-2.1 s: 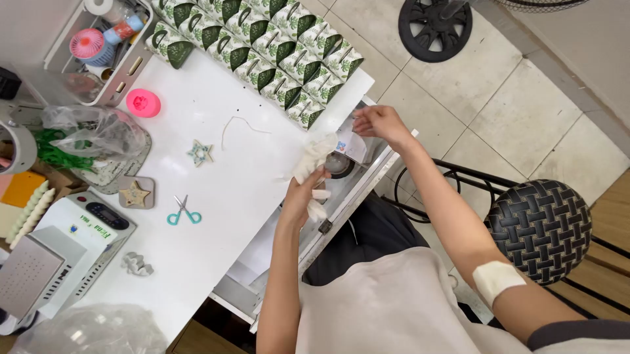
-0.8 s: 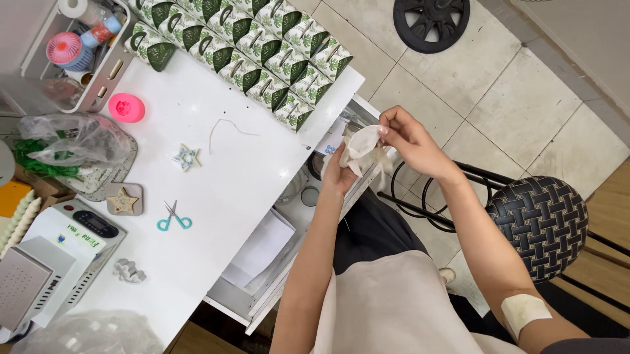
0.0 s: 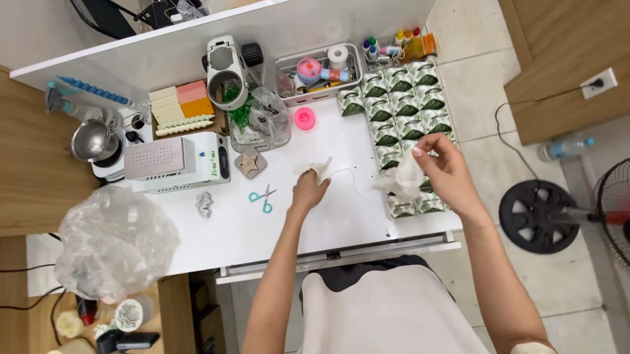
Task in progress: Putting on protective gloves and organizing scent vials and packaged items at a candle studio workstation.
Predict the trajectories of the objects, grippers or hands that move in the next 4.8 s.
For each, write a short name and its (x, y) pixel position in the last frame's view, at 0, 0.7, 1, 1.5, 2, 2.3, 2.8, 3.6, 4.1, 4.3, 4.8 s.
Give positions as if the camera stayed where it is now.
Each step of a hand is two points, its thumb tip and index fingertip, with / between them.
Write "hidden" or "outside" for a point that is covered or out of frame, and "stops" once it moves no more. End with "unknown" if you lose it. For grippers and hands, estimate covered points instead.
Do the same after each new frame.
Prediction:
thin wick string: (349, 171) (349, 171) (332, 167) (358, 104) (384, 66) (383, 55) hidden hidden hidden hidden hidden
white latex glove: (315, 169) (286, 140) (250, 165) (257, 170) (291, 160) (303, 165) (306, 194) (296, 150) (264, 114) (257, 127) (301, 169)
white latex glove: (404, 177) (301, 137) (312, 145) stops
left hand: (328, 180)/(319, 170) (291, 152)/(287, 143) (256, 174)/(248, 172) (258, 177)/(250, 175) (288, 168)/(281, 165) (309, 181)/(301, 175) (304, 212)/(307, 195) (290, 158)/(286, 153) (264, 126)/(251, 110) (271, 149)/(255, 118) (292, 234)/(267, 207)
right hand: (418, 151)/(420, 150) (298, 119)/(299, 111) (341, 167)/(344, 158) (368, 108)/(361, 105) (393, 66)/(393, 61) (391, 49)/(392, 44) (359, 92)/(360, 93) (313, 149)/(318, 150) (287, 81)/(291, 88) (254, 92)/(264, 98) (233, 136)/(249, 140)

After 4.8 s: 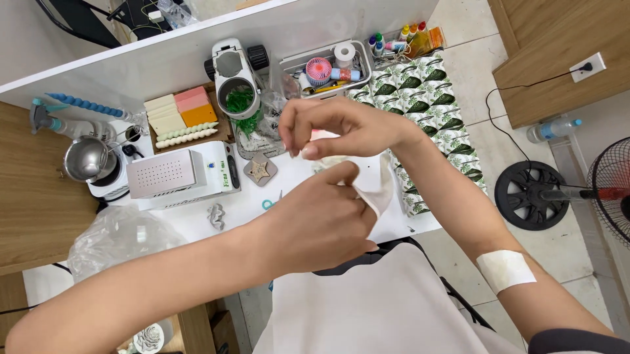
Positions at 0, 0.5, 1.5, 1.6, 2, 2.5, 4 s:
white latex glove: (372, 187) (355, 182) (299, 209) (297, 202) (310, 192) (314, 191) (319, 183)
left hand: (363, 252)/(333, 226) (369, 222)/(324, 209) (267, 216)/(275, 209) (282, 222)/(277, 210) (293, 193)/(308, 190) (329, 209)/(326, 211) (328, 194)/(329, 197)
right hand: (305, 159)/(315, 160) (295, 153)/(304, 153) (315, 185)/(313, 195) (318, 171)/(322, 179) (317, 210)/(325, 195) (314, 186)/(317, 183) (334, 196)/(336, 191)

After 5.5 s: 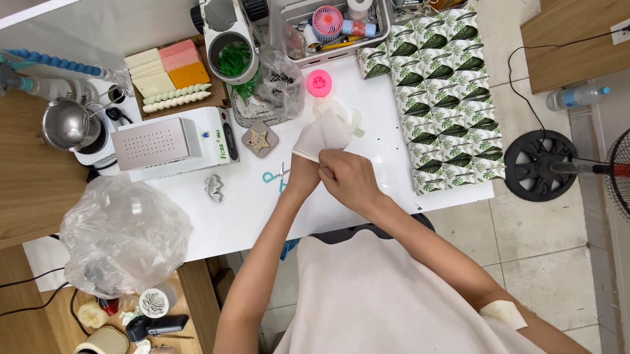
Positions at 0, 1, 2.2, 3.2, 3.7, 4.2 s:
white latex glove: (323, 136) (319, 172) (326, 170) (327, 173) (324, 174) (323, 167)
left hand: (331, 145)/(328, 123) (306, 176)/(319, 162) (337, 192)/(334, 192) (330, 177)/(331, 165) (306, 163)/(326, 158) (301, 153)/(324, 137)
right hand: (326, 168)/(335, 172) (347, 167)/(342, 170) (339, 178)/(343, 176) (345, 196)/(344, 190) (334, 203)/(334, 200) (329, 203)/(327, 200)

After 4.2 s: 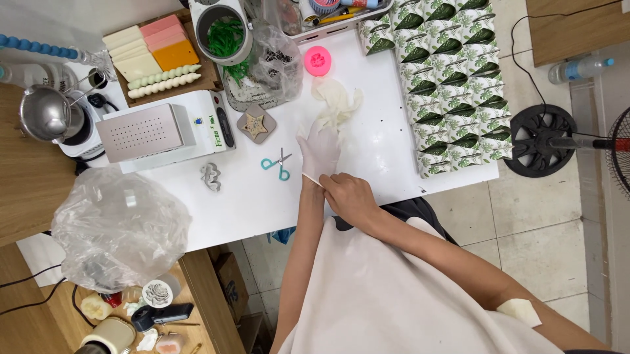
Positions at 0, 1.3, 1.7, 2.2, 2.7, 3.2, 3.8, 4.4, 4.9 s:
white latex glove: (337, 100) (337, 100) (337, 100) (337, 100) (333, 103) (337, 121) (388, 130) (405, 67) (411, 54)
left hand: (297, 134)/(321, 117) (298, 150)/(378, 130) (360, 175)/(460, 176) (328, 179)/(426, 173) (192, 227)/(238, 192) (305, 143)/(317, 139) (334, 113)/(348, 103) outside unknown
right hand: (329, 188)/(327, 184) (345, 228)/(347, 229) (355, 203)/(353, 202) (339, 212)/(329, 203) (334, 139)/(330, 117) (364, 91)/(362, 93) (416, 96)/(406, 90) (437, 82)/(431, 78) (485, 41)/(505, 12)

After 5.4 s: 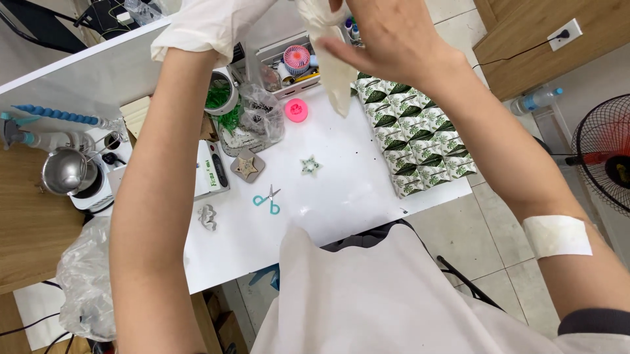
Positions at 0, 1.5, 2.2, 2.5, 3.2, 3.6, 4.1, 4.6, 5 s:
white latex glove: (333, 54) (293, 160) (319, 143) (324, 133) (334, 134) (344, 124) (345, 124) (360, 129) (352, 137)
left hand: outside/(263, 1) (342, 128)/(352, 127) (341, 169)/(323, 150) (331, 149)/(320, 147) (342, 152)/(339, 143) (341, 149)/(336, 147) (346, 153)/(341, 146) (356, 158)/(354, 150) (359, 153)/(357, 123)
right hand: (333, 30)/(344, 11) (345, 159)/(345, 160) (338, 139)/(321, 146) (332, 144)/(317, 150) (343, 137)/(340, 130) (358, 124)/(346, 116) (363, 114)/(348, 103) (381, 121)/(370, 117) (371, 123)/(365, 130)

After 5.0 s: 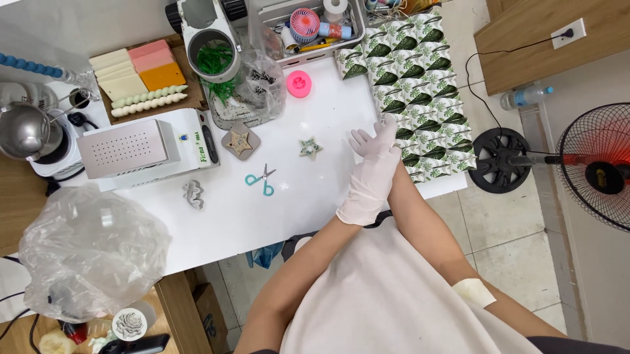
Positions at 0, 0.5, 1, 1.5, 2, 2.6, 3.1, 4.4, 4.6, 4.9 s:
small white bottle with pink cap: (395, 2) (395, 2) (395, 2) (395, 2) (395, 2) (395, 2) (395, 2) (385, 13) (391, 7) (399, 6)
left hand: (386, 156)/(390, 124) (389, 166)/(375, 155) (347, 160)/(378, 167) (376, 208)/(389, 202) (384, 170)/(390, 177) (421, 149)/(423, 151) (413, 128)/(431, 138) (399, 86)/(400, 94) (396, 40)/(384, 43) (386, 7)/outside
right hand: (389, 116)/(378, 121) (459, 76)/(413, 32) (421, 118)/(347, 120) (424, 128)/(322, 111) (346, 114)/(383, 59) (425, 79)/(450, 40) (416, 58)/(434, 20) (391, 8)/(391, 8) (392, 5)/(393, 2) (402, 8)/(402, 4)

